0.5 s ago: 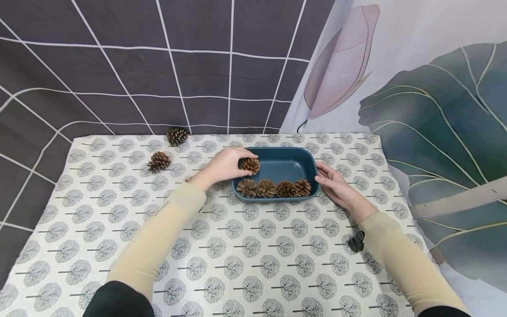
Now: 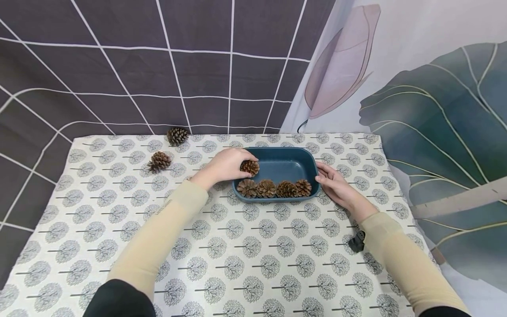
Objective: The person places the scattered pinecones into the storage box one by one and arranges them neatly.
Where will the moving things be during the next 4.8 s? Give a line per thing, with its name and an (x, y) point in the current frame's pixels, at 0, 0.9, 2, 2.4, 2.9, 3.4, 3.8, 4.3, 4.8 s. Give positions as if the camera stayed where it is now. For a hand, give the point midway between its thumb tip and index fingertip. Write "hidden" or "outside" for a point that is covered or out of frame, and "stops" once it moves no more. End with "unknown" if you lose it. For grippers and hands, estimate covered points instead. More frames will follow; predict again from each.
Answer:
small reddish-brown pinecone: hidden hidden (193, 187) (193, 187) (193, 187) (193, 186) (193, 186) (195, 183) (206, 171)
left hand: (258, 168) (257, 171) (236, 161) (215, 166) (199, 178) (195, 185) (195, 185) (198, 181) (207, 169)

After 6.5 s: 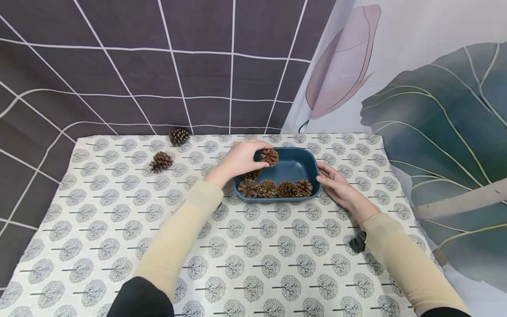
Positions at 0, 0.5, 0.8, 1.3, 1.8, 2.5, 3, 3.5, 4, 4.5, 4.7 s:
small reddish-brown pinecone: (269, 158) (272, 164) (272, 168) (266, 170) (263, 171) stops
left hand: (275, 156) (279, 164) (279, 167) (273, 169) (270, 170) (271, 171) (266, 168) (251, 162) (219, 155) (187, 152) (175, 154)

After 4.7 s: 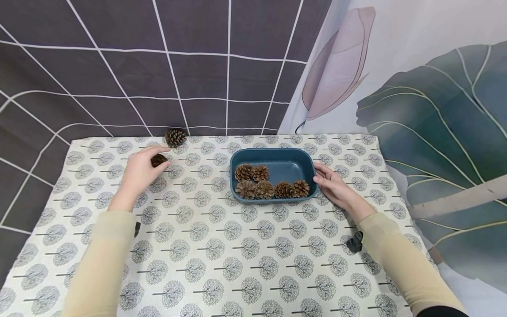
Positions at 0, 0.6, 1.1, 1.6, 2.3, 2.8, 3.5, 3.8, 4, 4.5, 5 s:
brown pinecone: (158, 160) (158, 162) (158, 161) (158, 162) (169, 164) (180, 160) (210, 149) (227, 147) (235, 147) (259, 151) (275, 159)
left hand: (172, 155) (152, 162) (155, 163) (156, 161) (166, 164) (178, 160) (208, 149) (226, 146) (235, 146) (261, 149) (279, 158)

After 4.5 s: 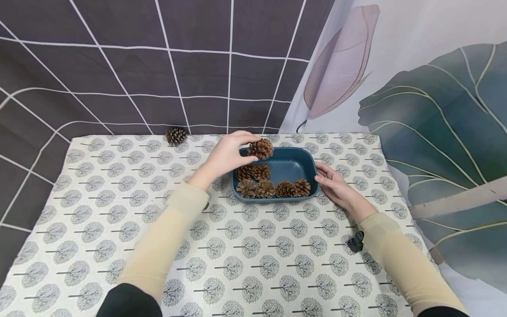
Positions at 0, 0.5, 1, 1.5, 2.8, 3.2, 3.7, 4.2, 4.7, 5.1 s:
brown pinecone: (261, 150) (277, 159) (281, 165) (280, 169) stops
left hand: (262, 148) (280, 157) (287, 163) (287, 169) (286, 170) (286, 169) (274, 162) (253, 153) (229, 147) (211, 142)

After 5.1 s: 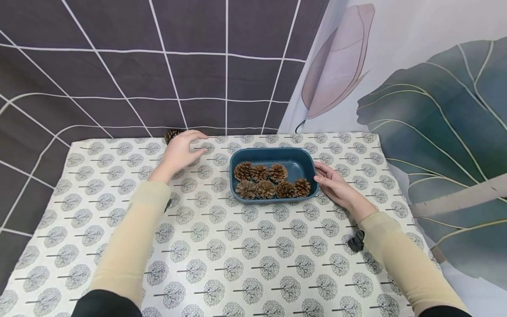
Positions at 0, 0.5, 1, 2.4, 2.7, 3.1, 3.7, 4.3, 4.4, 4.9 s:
dark brown pinecone: (173, 135) (173, 135) (175, 137) (170, 139) (168, 141) (166, 142) (182, 140) (205, 138) (209, 138) (232, 139)
left hand: (209, 143) (191, 138) (179, 136) (173, 138) (170, 139) (168, 140) (183, 139) (208, 137) (212, 136) (235, 137)

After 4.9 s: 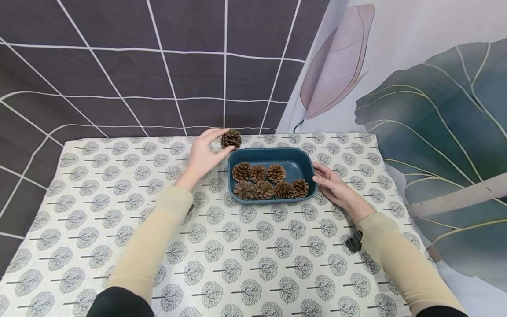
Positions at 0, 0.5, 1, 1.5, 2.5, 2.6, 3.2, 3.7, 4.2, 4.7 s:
dark brown pinecone: (231, 140) (254, 141) (276, 149) (292, 156) (298, 170) stops
left hand: (233, 137) (257, 138) (280, 146) (298, 155) (305, 168) (304, 168) (300, 165) (297, 166) (297, 167) (298, 161)

